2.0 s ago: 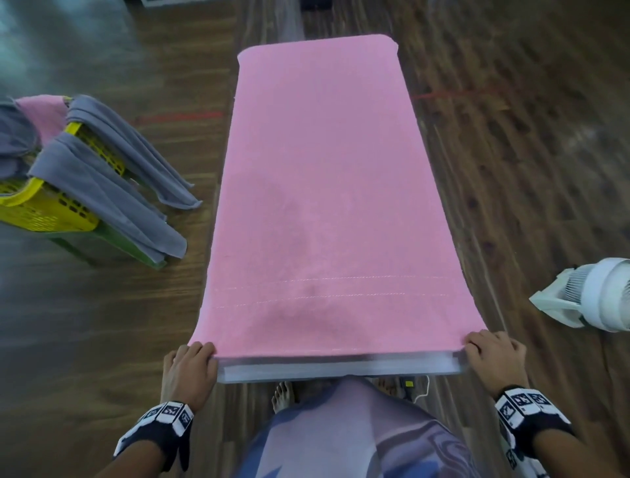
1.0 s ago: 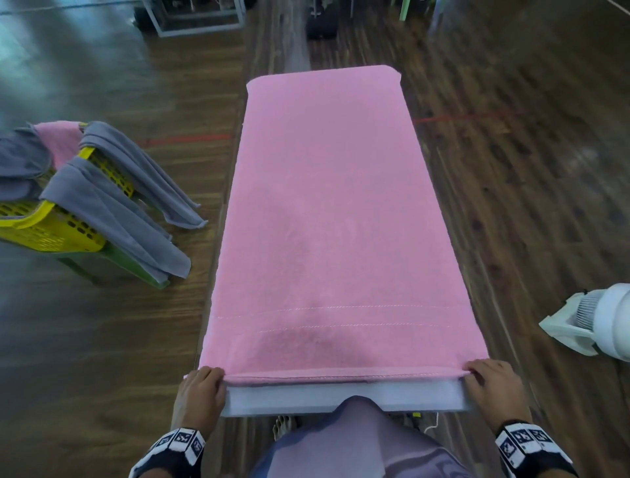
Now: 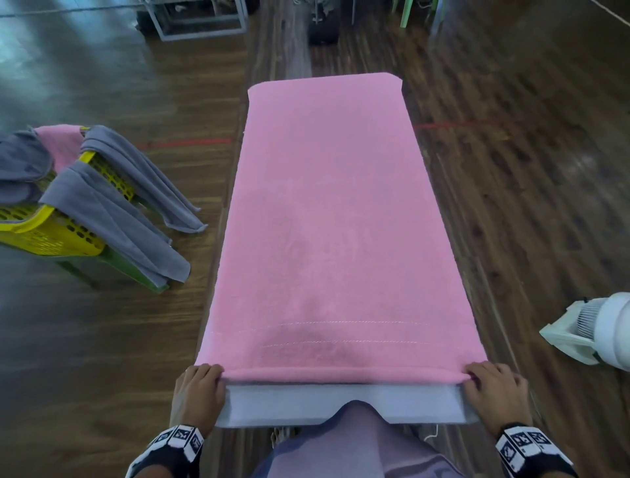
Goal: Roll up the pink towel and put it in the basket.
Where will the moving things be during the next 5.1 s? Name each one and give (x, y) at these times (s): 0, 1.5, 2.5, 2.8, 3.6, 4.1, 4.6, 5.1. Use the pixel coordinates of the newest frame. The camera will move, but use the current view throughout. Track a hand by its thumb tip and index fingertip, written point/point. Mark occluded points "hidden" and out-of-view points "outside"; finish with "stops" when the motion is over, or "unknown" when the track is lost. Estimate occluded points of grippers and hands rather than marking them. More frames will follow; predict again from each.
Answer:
pink towel: (333, 225) (333, 219) (334, 214) (334, 211) (333, 212) (335, 224) stops
left hand: (220, 387)/(221, 386) (225, 377)/(227, 370) (230, 361)/(230, 350) (228, 375)/(234, 355) (227, 372)/(236, 354) (233, 369)/(235, 369) (238, 371)/(239, 367) (236, 366)/(239, 356)
right hand: (472, 391)/(466, 380) (464, 370)/(458, 360) (465, 346)/(460, 337) (458, 362)/(451, 339) (458, 357)/(450, 335) (459, 351)/(450, 343) (454, 356)/(449, 350) (450, 353)/(444, 343)

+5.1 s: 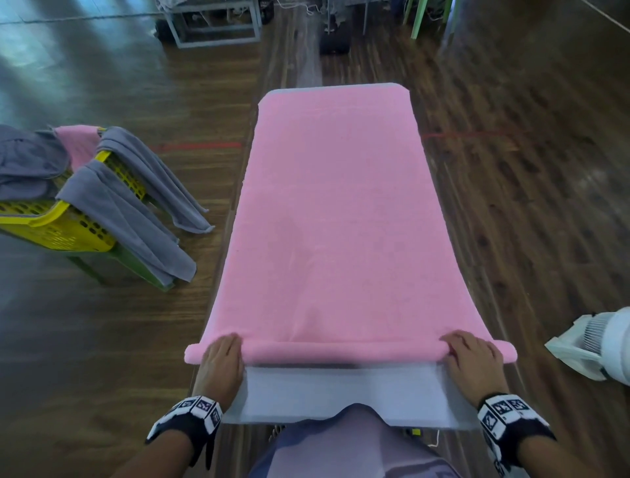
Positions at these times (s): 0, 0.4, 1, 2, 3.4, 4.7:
pink towel: (341, 225) (340, 228) (340, 227) (341, 236) (340, 248) (341, 267)
left hand: (238, 362)/(241, 352) (240, 359)/(243, 351) (244, 372)/(246, 350) (241, 382)/(247, 364) (247, 354)/(249, 342) (247, 372)/(247, 364)
right hand: (451, 357)/(445, 348) (449, 357)/(447, 352) (440, 348)/(436, 332) (447, 373)/(441, 356) (443, 351)/(439, 340) (447, 361)/(438, 344)

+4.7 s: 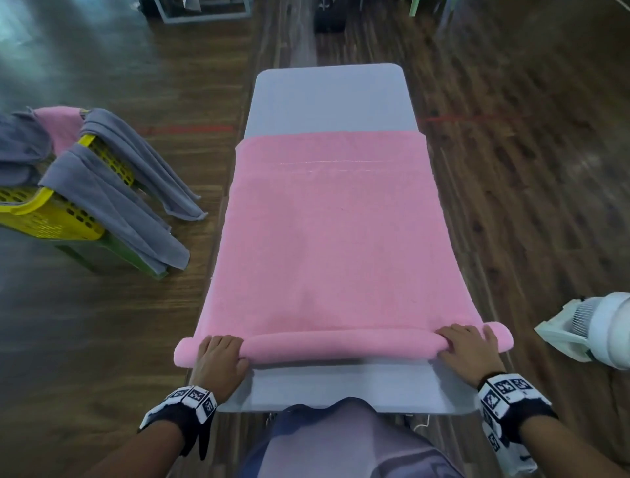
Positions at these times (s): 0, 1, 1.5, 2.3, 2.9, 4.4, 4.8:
pink towel: (337, 256) (339, 257) (339, 258) (339, 264) (338, 272) (341, 287) (343, 296)
left hand: (242, 362)/(242, 354) (241, 327)/(239, 311) (252, 338)/(246, 313) (246, 312)/(246, 297) (252, 349)/(250, 325) (254, 308)/(253, 291) (254, 317)/(255, 300)
right hand: (442, 349)/(433, 332) (439, 327)/(437, 306) (438, 339)/(434, 315) (439, 307)/(434, 293) (431, 334)/(433, 308) (441, 305)/(435, 287) (440, 311)/(433, 293)

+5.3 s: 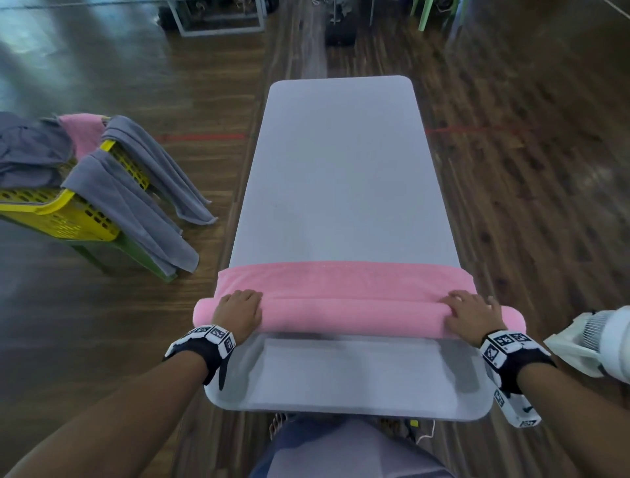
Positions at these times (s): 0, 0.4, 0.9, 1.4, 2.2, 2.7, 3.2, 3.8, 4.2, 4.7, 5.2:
pink towel: (352, 306) (354, 321) (355, 305) (352, 285) (357, 322) (333, 346) hidden hidden hidden hidden hidden
left hand: (264, 307)/(262, 295) (265, 320)/(261, 312) (265, 296)/(260, 278) (282, 322)/(273, 321) (370, 394)/(360, 389) (294, 452)/(294, 436) unknown
right hand: (447, 317)/(440, 299) (448, 326)/(439, 309) (441, 295)/(439, 279) (427, 324)/(438, 317) (347, 362)/(394, 332) (332, 393)/(351, 326) unknown

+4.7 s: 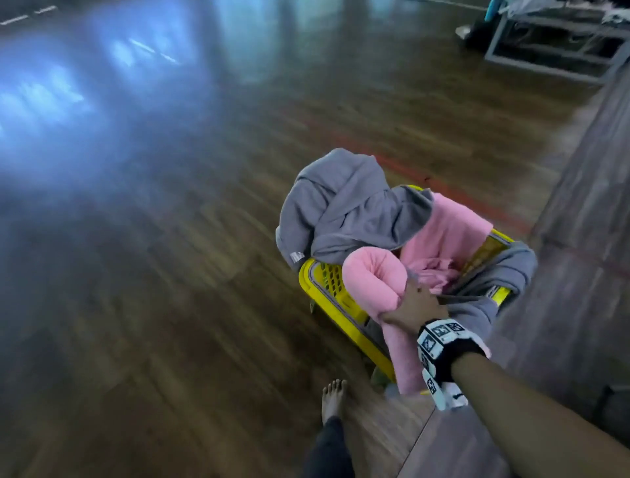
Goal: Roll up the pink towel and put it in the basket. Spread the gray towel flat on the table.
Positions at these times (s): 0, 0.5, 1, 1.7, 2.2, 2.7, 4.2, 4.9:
gray towel: (471, 315) (471, 315) (447, 320) (444, 332) (548, 301) outside outside outside

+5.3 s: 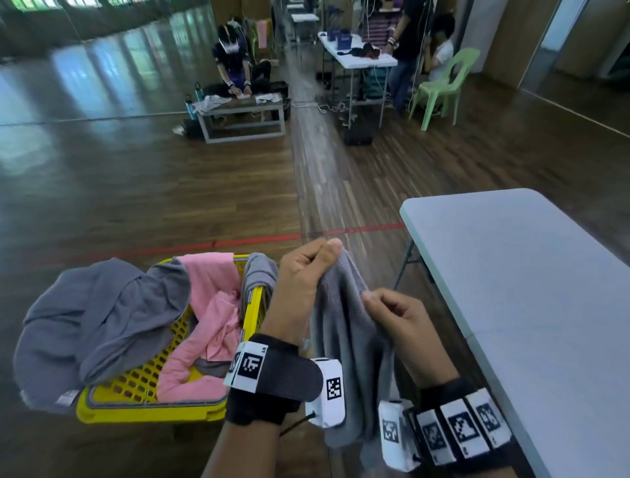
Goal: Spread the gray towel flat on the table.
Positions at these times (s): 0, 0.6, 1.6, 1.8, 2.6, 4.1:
gray towel: (349, 350) (369, 379) (358, 362) (349, 348) (347, 349) (354, 349)
left hand: (339, 241)/(333, 267) (377, 283)/(382, 297) (364, 263)/(360, 291) (333, 239)/(330, 264) (331, 237)/(332, 258) (348, 255)/(357, 267)
right hand: (363, 297)/(366, 322) (384, 273)/(380, 287) (372, 269)/(372, 297) (368, 281)/(377, 313) (365, 281)/(381, 313) (364, 268)/(375, 293)

